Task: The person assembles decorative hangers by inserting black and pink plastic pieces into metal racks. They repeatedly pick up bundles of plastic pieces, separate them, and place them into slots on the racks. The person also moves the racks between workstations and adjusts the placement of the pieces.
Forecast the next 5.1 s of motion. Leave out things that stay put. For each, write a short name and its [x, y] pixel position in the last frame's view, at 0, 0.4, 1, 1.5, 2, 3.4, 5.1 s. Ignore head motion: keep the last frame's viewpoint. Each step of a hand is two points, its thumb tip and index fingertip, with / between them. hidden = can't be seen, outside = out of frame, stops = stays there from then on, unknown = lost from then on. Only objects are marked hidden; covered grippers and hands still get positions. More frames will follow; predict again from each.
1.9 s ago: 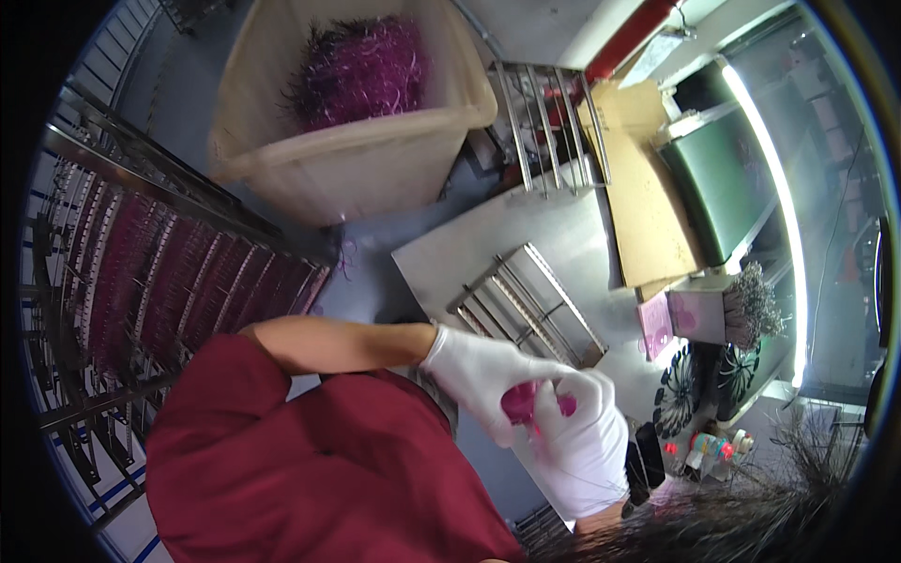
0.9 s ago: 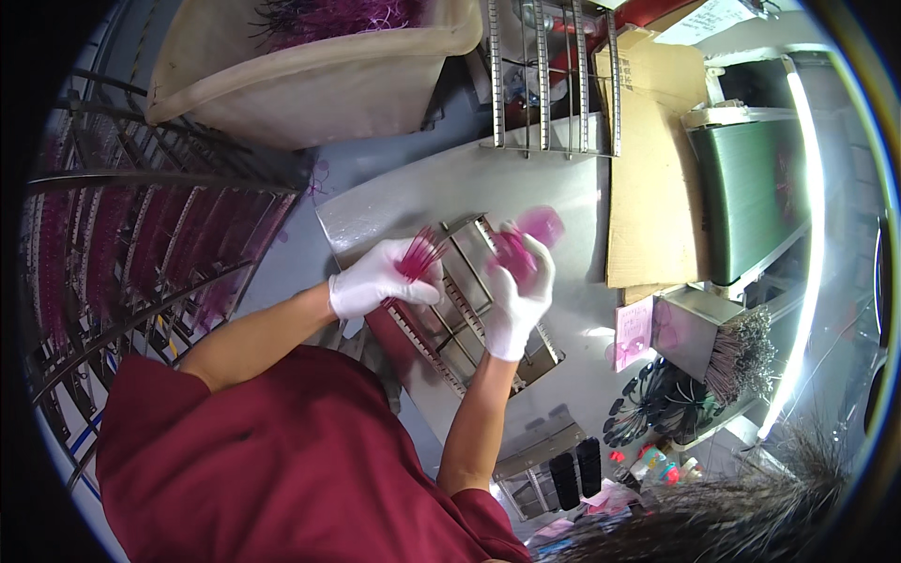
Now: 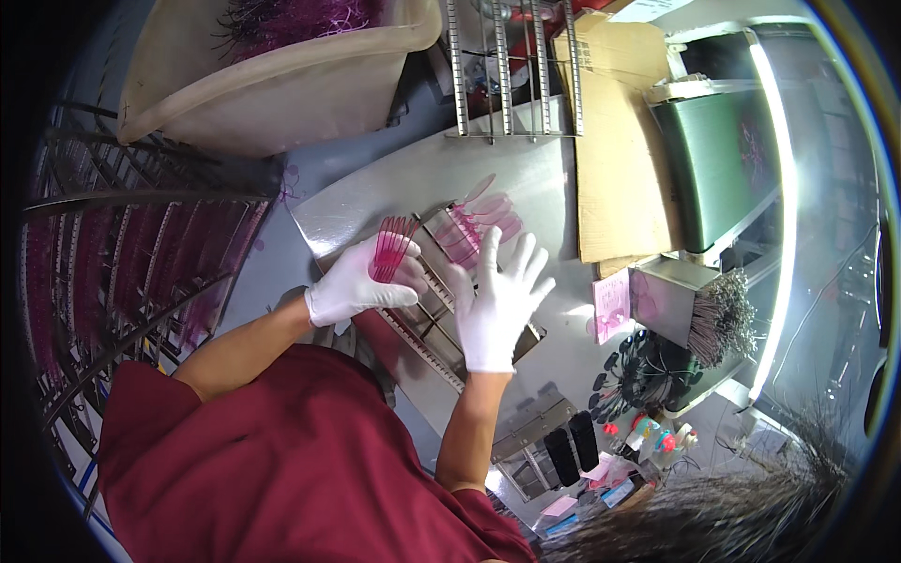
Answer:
stack of pink lenses: [394, 251] [498, 300] [499, 249] [503, 244] [513, 258] [489, 266] [489, 266]
left hand: [415, 301]/[418, 239] [482, 354]/[469, 237] [453, 258]/[499, 238] [461, 255]/[494, 233] [444, 276]/[492, 253] [491, 307]/[533, 296] [571, 410]/[605, 394]
right hand: [450, 279]/[495, 233] [443, 360]/[483, 312] [458, 276]/[482, 249] [459, 271]/[490, 251] [473, 291]/[500, 265] [476, 363]/[499, 347] [689, 374]/[685, 371]

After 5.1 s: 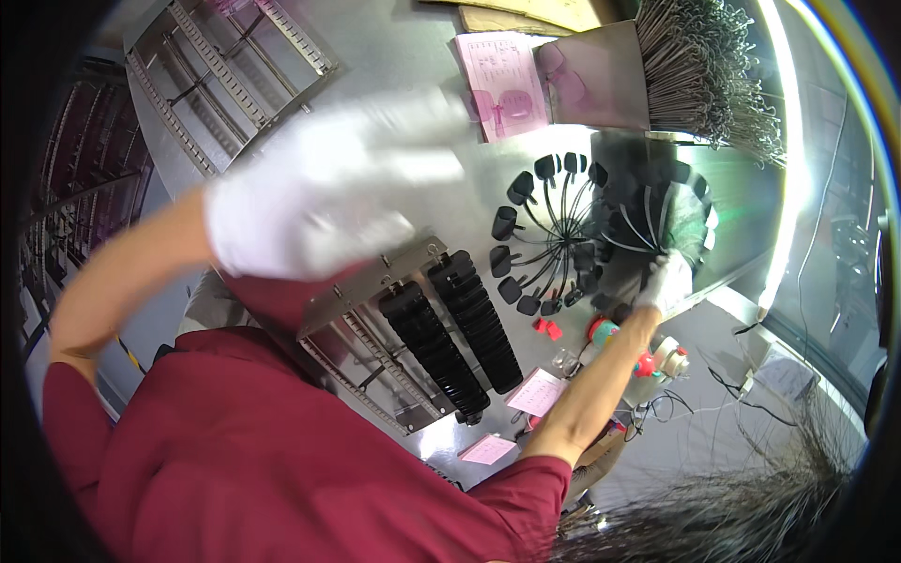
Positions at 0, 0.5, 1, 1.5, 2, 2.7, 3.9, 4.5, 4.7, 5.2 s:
black lens wheel on sprue: [657, 225] [423, 332] [305, 368] [214, 509] outside [340, 519] [113, 503] [107, 447] [146, 459] [372, 542]
black lens wheel on sprue: [560, 236] [567, 233] [441, 446] [247, 480] [363, 558] [339, 470] [143, 518] [156, 453] [170, 480] [384, 494]
left hand: [369, 189]/[441, 143] [333, 326]/[435, 240] [376, 438]/[440, 269] [199, 495]/[345, 426] outside/[344, 560] [318, 492]/[352, 462] [170, 471]/[215, 480] [165, 391]/[192, 343] [188, 419]/[183, 430] [356, 524]/[385, 557]
right hand: [670, 247]/[663, 245] [545, 260]/[556, 258] [449, 425]/[481, 397] [316, 468]/[324, 469] [473, 467]/[515, 461] [472, 411]/[476, 396] [289, 524]/[241, 541] [286, 500]/[315, 497] [265, 491]/[253, 437] [306, 508]/[280, 446]

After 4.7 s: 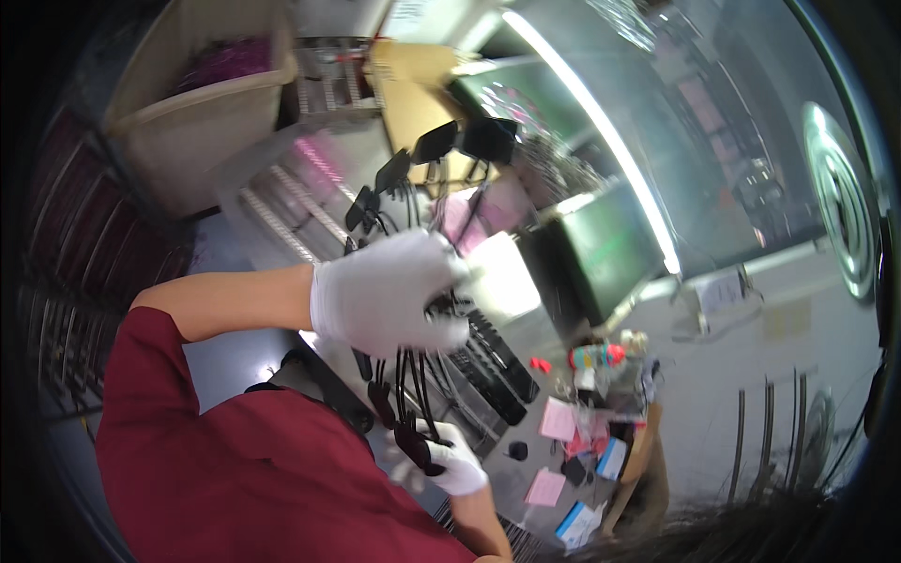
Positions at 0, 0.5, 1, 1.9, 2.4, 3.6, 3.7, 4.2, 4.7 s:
black lens wheel on sprue: [429, 296] [493, 368] [450, 350] [468, 410] [432, 357] [411, 368] [391, 294] hidden hidden
black lens wheel on sprue: [436, 307] [500, 364] [455, 345] [473, 407] [432, 364] [415, 371] [393, 302] hidden hidden
stack of black lenses: hidden hidden hidden hidden [386, 430] [421, 436] [425, 453] [449, 463] [455, 404]
left hand: [408, 332]/[422, 315] [494, 395]/[519, 392] [482, 370]/[493, 354] [476, 410]/[498, 393] [455, 363]/[467, 322] [420, 366]/[440, 352] [401, 283]/[421, 252] [470, 443]/[506, 404] [467, 428]/[466, 404]
right hand: [419, 444]/[390, 432] [445, 471]/[413, 432] [428, 445]/[400, 420] [399, 436]/[404, 417] [394, 429]/[403, 407] [428, 425]/[439, 419] [428, 455]/[438, 443] [428, 455]/[462, 436] [583, 393]/[588, 396]

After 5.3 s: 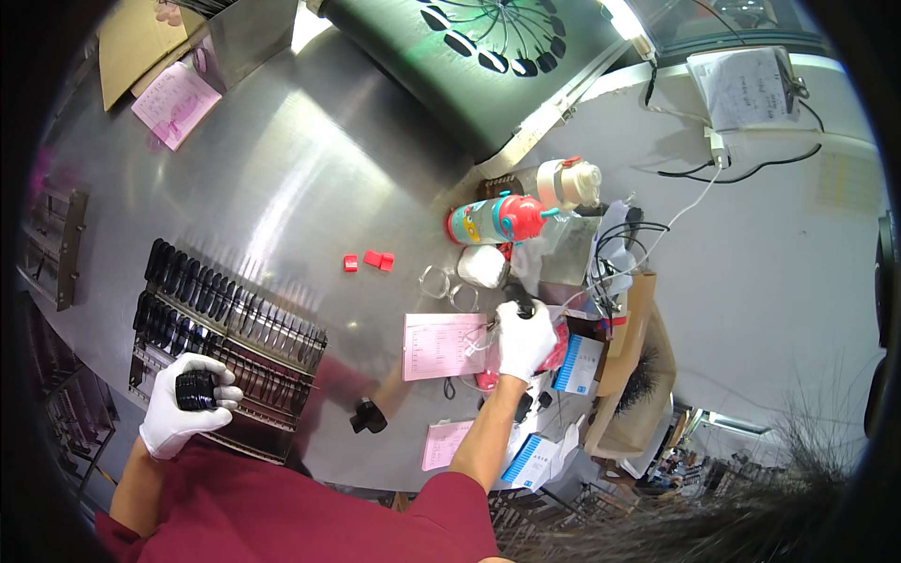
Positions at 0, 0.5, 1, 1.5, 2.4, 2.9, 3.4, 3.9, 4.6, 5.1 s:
stack of black lenses: [197, 390] [198, 393] [189, 395] [186, 389] [217, 438] [73, 430] [70, 413] [91, 401] [88, 424] [203, 515]
left hand: [225, 418]/[218, 370] [227, 420]/[216, 372] [217, 417]/[206, 371] [210, 407]/[201, 367] [239, 431]/[231, 400] [126, 448]/[144, 389] [101, 371]/[111, 358] [97, 355]/[104, 349] [95, 367]/[105, 356] [195, 443]/[178, 363]
right hand: [510, 302]/[528, 299] [519, 221]/[532, 219] [512, 228]/[529, 232] [534, 205]/[549, 216] [286, 421]/[300, 370] [119, 455]/[97, 417] [169, 367]/[160, 349] [136, 342]/[131, 330] [217, 394]/[221, 357] [231, 466]/[237, 444]

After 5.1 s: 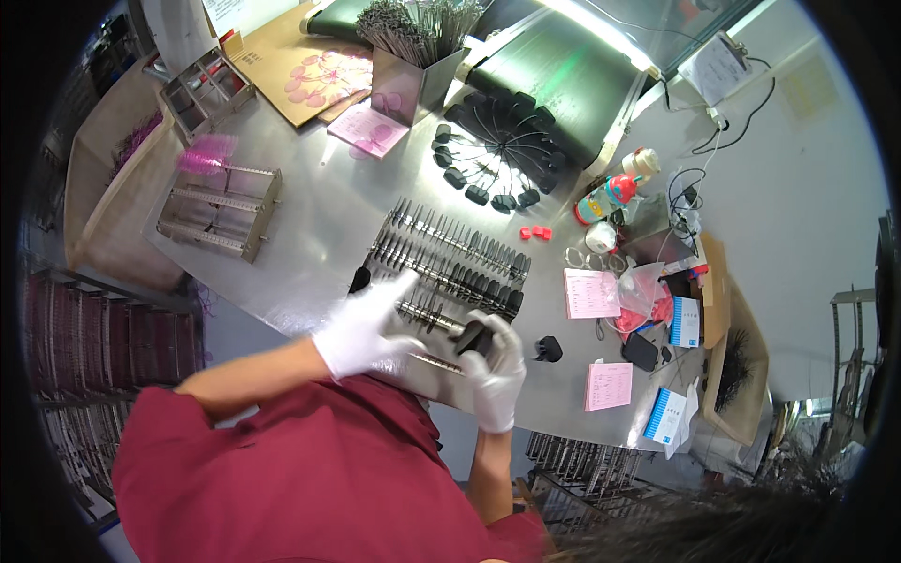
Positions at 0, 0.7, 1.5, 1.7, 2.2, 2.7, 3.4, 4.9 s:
stack of black lenses: [472, 338] [447, 321] [419, 305] [422, 310] [412, 302] [412, 305] [412, 305] [441, 305]
left hand: [415, 350]/[412, 280] [383, 327]/[415, 299] [485, 356]/[490, 323] [478, 351]/[493, 330] [394, 224]/[400, 212] [402, 80]/[403, 79] [406, 25]/[404, 27] [275, 159]/[277, 166]
right hand: [463, 350]/[475, 323] [466, 343]/[480, 308] [497, 337]/[500, 315] [510, 338]/[515, 315] [463, 336]/[465, 323] [496, 363]/[511, 327] [462, 350]/[471, 312] [446, 366]/[452, 355]

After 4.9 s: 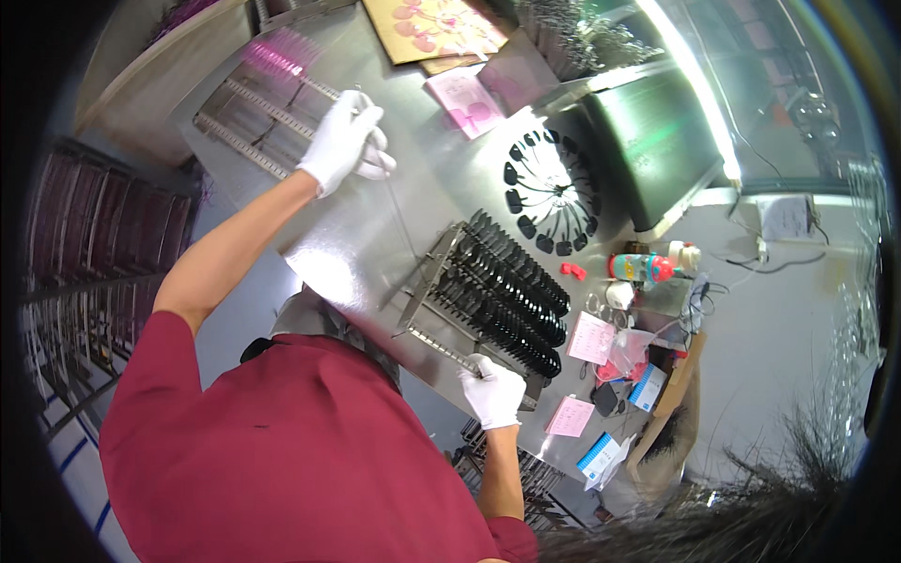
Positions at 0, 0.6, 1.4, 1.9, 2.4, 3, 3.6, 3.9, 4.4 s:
stack of black lenses: [486, 321] [501, 312] [481, 302] [453, 302] [464, 306] hidden hidden hidden hidden
metal rack of black lenses: [486, 307] [490, 300] [478, 282] [463, 277] [471, 282] [463, 269] stops
thin metal rod: [391, 197] [388, 231] [408, 261] hidden hidden hidden hidden hidden hidden
pink lens wheel on sprue: [443, 24] [443, 24] [443, 24] [443, 24] [443, 24] [443, 24] [462, 12] [533, 19] [502, 21]
left hand: [378, 106]/[373, 113] [345, 156]/[341, 162] [397, 252]/[389, 261] [377, 274]/[385, 243] [394, 282]/[399, 252] [267, 116]/[279, 105] [179, 114]/[187, 108] [175, 126]/[182, 120] [189, 96]/[200, 90]
right hand: [461, 367]/[470, 359] [482, 365]/[486, 355] [442, 341]/[454, 344] [530, 311]/[529, 320] [567, 253]/[576, 250] [463, 130]/[466, 117] [474, 21]/[480, 23] [540, 7]/[545, 19] [505, 18]/[507, 19]

